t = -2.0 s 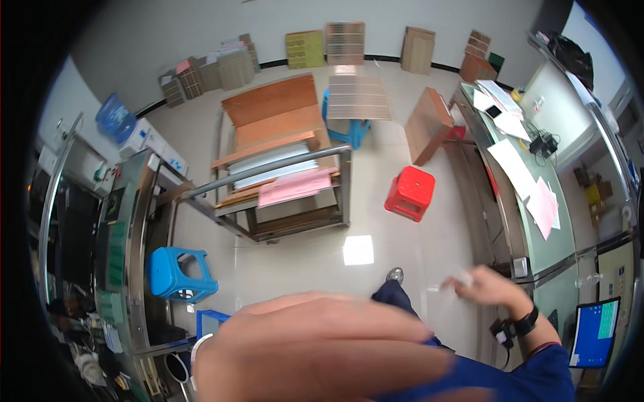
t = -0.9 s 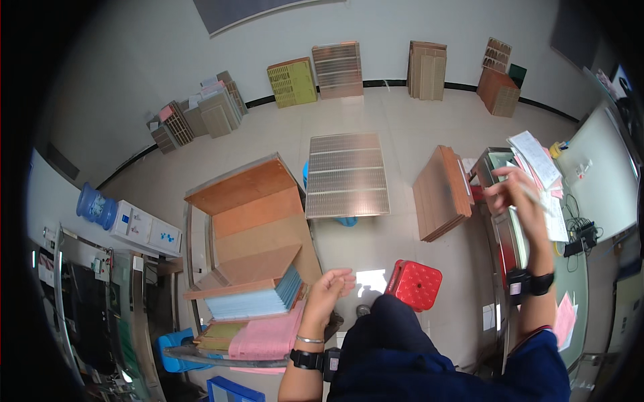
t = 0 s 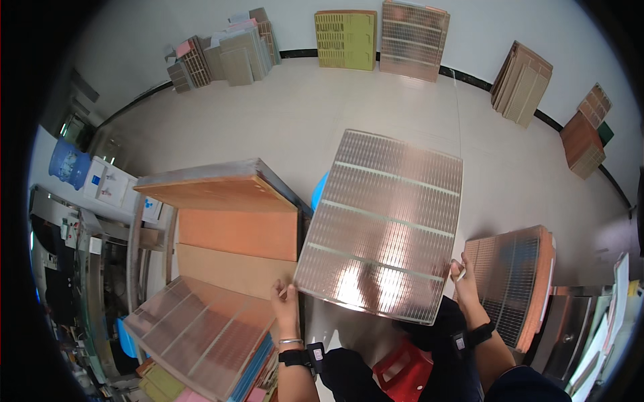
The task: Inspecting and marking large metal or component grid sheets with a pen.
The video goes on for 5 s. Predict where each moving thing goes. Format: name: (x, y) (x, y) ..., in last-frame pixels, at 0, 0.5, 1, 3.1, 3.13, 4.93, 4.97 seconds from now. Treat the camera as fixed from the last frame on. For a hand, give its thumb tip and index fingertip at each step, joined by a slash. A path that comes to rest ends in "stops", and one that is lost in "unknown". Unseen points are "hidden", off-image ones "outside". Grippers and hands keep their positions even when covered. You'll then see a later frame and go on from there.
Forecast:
copper grid sheet: (384, 221) (379, 229) (380, 268) (400, 249) (400, 256) (354, 247) (353, 245)
white pen: (460, 274) (447, 282) (528, 288) (488, 316) (491, 315) (479, 332) (478, 330)
left hand: (290, 286)/(282, 281) (358, 302)/(355, 287) (306, 364)/(310, 351) (373, 349)/(364, 329) (370, 349)/(362, 330) (306, 363)/(313, 349) (305, 362)/(312, 350)
right hand: (453, 263)/(461, 252) (435, 270)/(430, 261) (526, 269)/(522, 253) (471, 309)/(470, 287) (476, 305)/(473, 287) (461, 326)/(454, 310) (461, 325)/(454, 309)

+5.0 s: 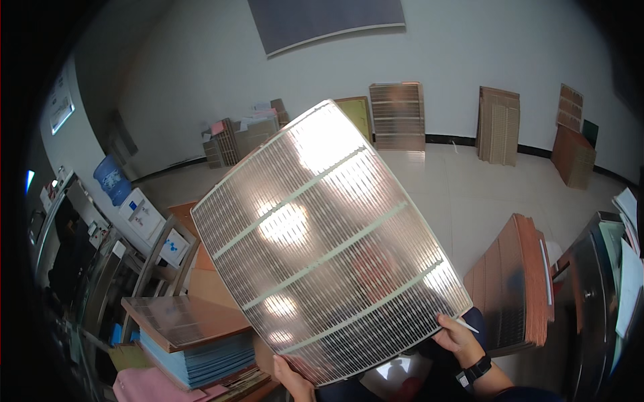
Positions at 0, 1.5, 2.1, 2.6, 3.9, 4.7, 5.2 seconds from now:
copper grid sheet: (320, 237) (335, 217) (358, 256) (360, 288) (347, 291) (375, 352) (390, 312)
white pen: (465, 324) (474, 304) (535, 275) (524, 304) (487, 273) hidden hidden
left hand: (271, 356)/(283, 348) (238, 356)/(263, 324) (281, 344)/(285, 334) (267, 350)/(276, 344) (261, 357)/(268, 353) (236, 341)/(232, 332) (276, 349)/(285, 333)
right hand: (439, 318)/(429, 304) (448, 290)/(438, 282) (523, 254)/(510, 245) (502, 289)/(491, 290) (471, 261)/(469, 250) (511, 207)/(502, 198) (486, 225)/(472, 225)

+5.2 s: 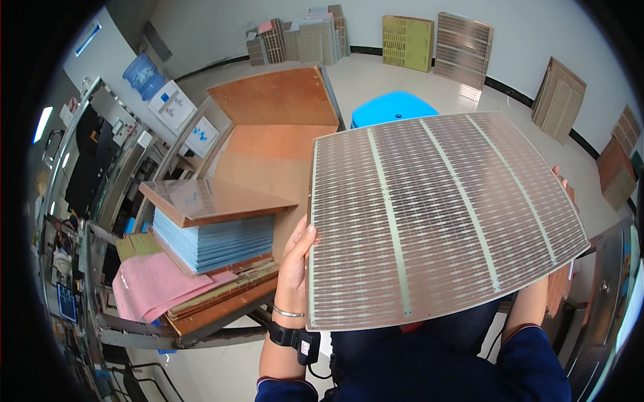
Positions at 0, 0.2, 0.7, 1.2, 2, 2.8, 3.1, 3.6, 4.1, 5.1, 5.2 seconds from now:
copper grid sheet: (443, 211) (436, 202) (447, 198) (445, 184) (436, 188) (445, 149) (427, 146) (417, 128) (416, 134) (425, 176) (425, 175)
white pen: hidden hidden (577, 223) (564, 234) (546, 236) (498, 220) (485, 218) (454, 199) (457, 219) (461, 273) (458, 261)
left hand: (312, 225)/(325, 210) (319, 230)/(321, 208) (305, 223)/(308, 210) (295, 211)/(304, 202) (285, 198)/(295, 195) (399, 208)/(412, 206) (420, 204)/(416, 194) (380, 168)/(383, 164) (373, 170)/(377, 167) (387, 229)/(391, 222) (388, 227)/(392, 221)
right hand: (543, 167)/(531, 161) (533, 189)/(518, 184) (552, 191)/(535, 186) (554, 195)/(532, 187) (532, 207)/(513, 198) (496, 194)/(487, 187) (482, 199)/(477, 193) (446, 185)/(441, 177) (414, 181)/(415, 178) (443, 266)/(435, 272) (441, 255)/(437, 256)

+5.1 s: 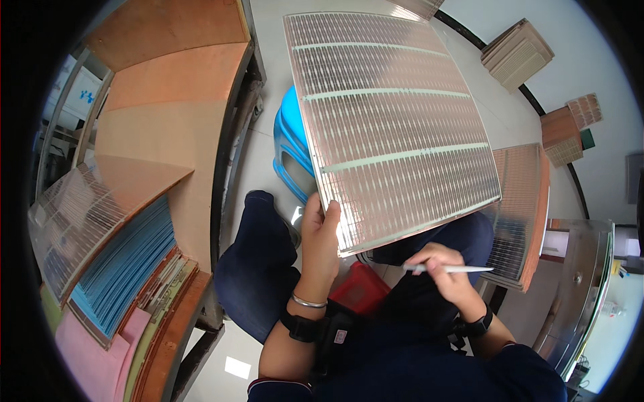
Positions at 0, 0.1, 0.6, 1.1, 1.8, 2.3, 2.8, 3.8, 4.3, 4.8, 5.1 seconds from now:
white pen: (450, 268) (449, 257) (416, 261) (409, 269) (402, 277) (395, 281) (396, 281) (416, 268) (411, 272) stops
left hand: (335, 202)/(337, 189) (337, 201)/(338, 188) (333, 199)/(337, 191) (325, 192)/(341, 185) stops
right hand: (427, 260)/(412, 263) (426, 248)/(417, 246) (393, 255)/(393, 247) (384, 258)/(385, 248) (381, 261)/(381, 253) (378, 259)/(379, 256) (378, 258)/(380, 257) (393, 255)/(394, 247) stops

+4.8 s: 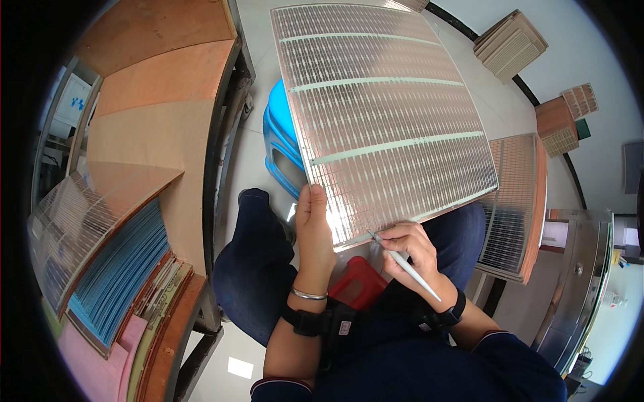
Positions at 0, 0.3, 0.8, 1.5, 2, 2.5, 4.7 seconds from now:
white pen: (409, 268) (407, 269) (407, 269) (413, 261) (410, 263) (406, 259) (417, 252)

